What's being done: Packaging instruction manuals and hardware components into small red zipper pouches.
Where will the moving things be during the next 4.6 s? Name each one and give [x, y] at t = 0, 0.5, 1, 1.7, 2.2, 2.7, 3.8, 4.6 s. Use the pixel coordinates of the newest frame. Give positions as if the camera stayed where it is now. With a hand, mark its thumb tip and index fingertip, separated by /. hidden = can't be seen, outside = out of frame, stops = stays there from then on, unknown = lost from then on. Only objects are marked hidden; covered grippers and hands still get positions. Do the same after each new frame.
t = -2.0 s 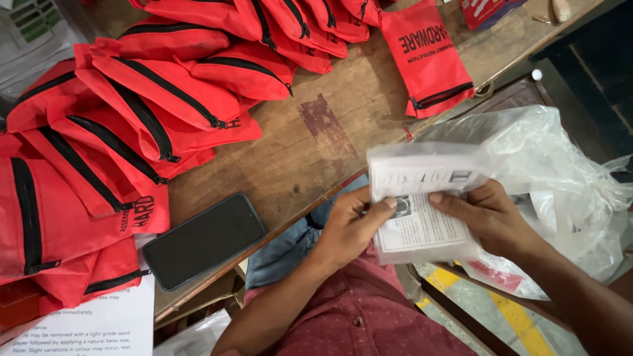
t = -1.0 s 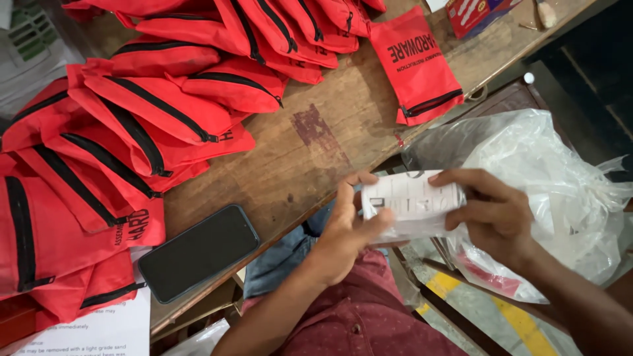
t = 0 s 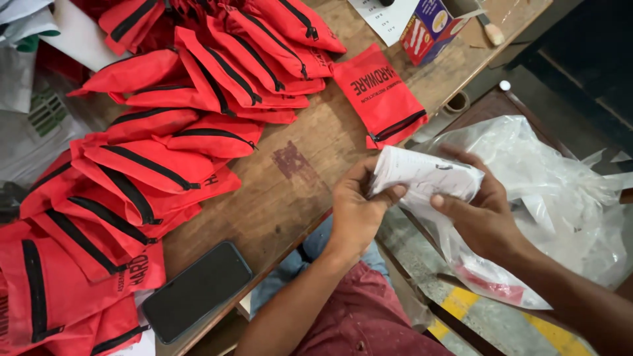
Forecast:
instruction packet in clear plastic: [427, 178] [400, 165] [512, 106] [413, 144] [403, 146] [401, 150] hidden hidden
red HARDWARE zipper pouch: [380, 95] [380, 95] [380, 95] [372, 86] [367, 82] [370, 84] [369, 89] [371, 89]
left hand: [404, 188]/[395, 160] [386, 178]/[380, 163] [411, 161]/[397, 147] [393, 115]/[386, 113] [387, 116]/[380, 113] [391, 125]/[387, 118] [385, 127]/[383, 118] [358, 137]/[343, 112]
right hand: [436, 202]/[445, 153] [419, 174]/[426, 149] [485, 125]/[475, 108] [418, 140]/[410, 145] [398, 127]/[407, 113] [399, 118]/[402, 119] [391, 125]/[399, 126] [377, 143]/[372, 117]

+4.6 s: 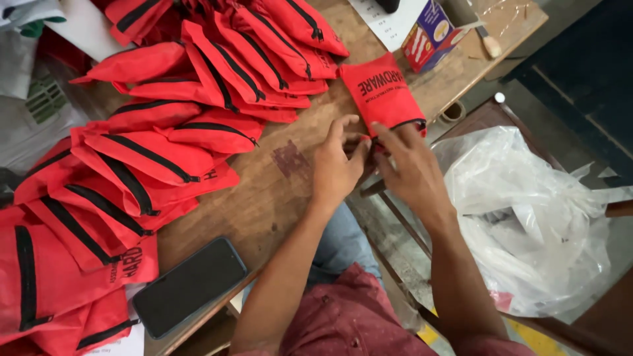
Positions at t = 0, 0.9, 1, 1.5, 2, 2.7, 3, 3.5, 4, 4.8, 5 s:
red HARDWARE zipper pouch: [383, 96] [377, 101] [378, 98] [378, 105] [368, 106] [391, 2] [313, 6] [337, 18] stops
large translucent plastic bag: [519, 220] [519, 220] [519, 220] [519, 220] [519, 220] [519, 220] [519, 220] [519, 220] [482, 216] [493, 215] [495, 221]
left hand: [367, 142]/[354, 116] [363, 137]/[345, 114] [364, 139]/[345, 116] [341, 130]/[322, 122] [329, 129]/[331, 121] [327, 129]/[331, 121] [333, 130]/[335, 121] [345, 136]/[344, 129] [353, 139]/[351, 129] [360, 139]/[359, 129] [359, 140]/[358, 131]
right hand: [387, 148]/[384, 122] [374, 153]/[371, 140] [380, 155]/[375, 143] [428, 142]/[414, 137] [391, 156]/[385, 124] outside/[406, 7] [334, 21]/[333, 6] [463, 115]/[453, 104] [519, 236]/[534, 211] [510, 207]/[511, 195] [519, 202]/[533, 194]

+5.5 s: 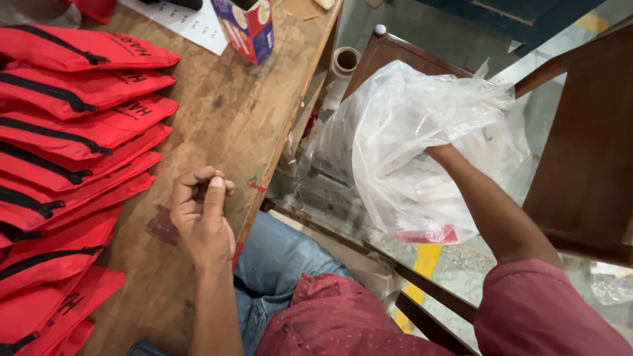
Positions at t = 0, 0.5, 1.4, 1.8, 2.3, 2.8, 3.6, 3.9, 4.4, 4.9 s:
large translucent plastic bag: [425, 150] [424, 158] [394, 169] stops
instruction packet in clear plastic: hidden hidden [367, 231] [292, 213] [303, 226] [257, 272] [290, 239] [312, 235] [333, 281] [313, 268]
clear plastic packet with white sheet: hidden hidden [380, 220] [343, 236] [398, 78] [382, 126] [297, 224] [311, 224] [340, 290] [320, 277]
left hand: [217, 182]/[209, 174] [220, 183]/[212, 175] [291, 247]/[295, 205] [249, 270]/[302, 228] [258, 239]/[277, 223] [257, 255]/[279, 237] [250, 241]/[278, 215] [273, 247]/[277, 235] [303, 283]/[298, 283] [281, 273]/[277, 274]
right hand: [427, 117]/[434, 99] [426, 132]/[429, 114] [431, 219]/[413, 210] [369, 216]/[355, 209] [457, 161]/[453, 159] [372, 239]/[356, 221] [349, 330]/[314, 277] [346, 243]/[347, 224] [350, 247]/[344, 258] [354, 298]/[319, 241]

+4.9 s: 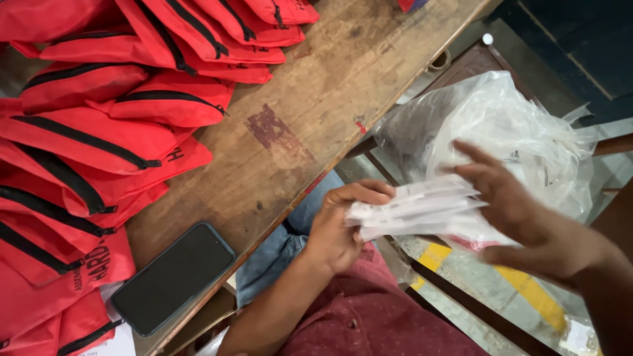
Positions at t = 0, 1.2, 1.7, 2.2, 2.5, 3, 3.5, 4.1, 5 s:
instruction packet in clear plastic: [415, 208] hidden hidden hidden [371, 211] [417, 269] [433, 219] [448, 109] [384, 124]
clear plastic packet with white sheet: [420, 218] hidden hidden hidden [379, 213] [425, 267] [437, 220] [451, 103] [389, 125]
red HARDWARE zipper pouch: hidden outside outside outside [460, 11] [320, 143] [329, 141] [311, 143] [301, 153]
right hand: [465, 241]/[452, 180] outside outside outside outside [358, 109]/[351, 97] [413, 211]/[391, 163] [458, 100]/[444, 99] [384, 115]/[354, 103]

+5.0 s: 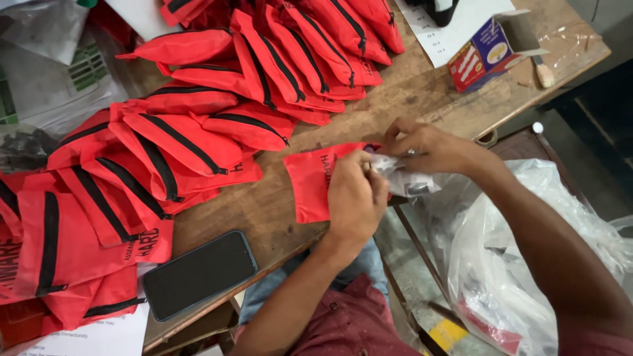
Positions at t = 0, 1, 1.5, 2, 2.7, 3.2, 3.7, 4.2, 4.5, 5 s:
instruction packet in clear plastic: [404, 176] hidden hidden hidden [390, 155] [387, 168] [383, 181] [381, 169] [380, 169] [376, 174]
red HARDWARE zipper pouch: [328, 181] [321, 164] [318, 142] [320, 150] [337, 162] [337, 159] [338, 165] [335, 165] stops
left hand: [376, 172]/[368, 157] [378, 168]/[368, 155] [357, 137]/[358, 142] [399, 162]/[390, 150] [384, 164]/[376, 154] [386, 160]/[387, 142] [377, 167]/[371, 133] [366, 168]/[365, 133] [365, 171]/[364, 134] [368, 172]/[366, 139]
right hand: [405, 169]/[382, 154] [403, 134]/[389, 124] unknown

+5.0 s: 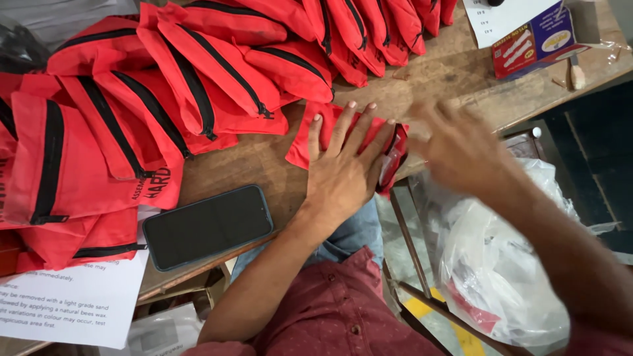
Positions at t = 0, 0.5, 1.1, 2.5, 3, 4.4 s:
red HARDWARE zipper pouch: [346, 144] [342, 144] [348, 143] [351, 145] [349, 146] [452, 65]
left hand: [381, 157]/[389, 121] [386, 160]/[387, 119] [381, 200]/[348, 161] [378, 198]/[373, 178] [362, 203]/[362, 177] [371, 207]/[375, 200]
right hand: [429, 149]/[409, 141] [411, 145]/[402, 133] [389, 198]/[375, 178] [406, 177]/[401, 167] [414, 131]/[422, 119] [556, 11]/outside

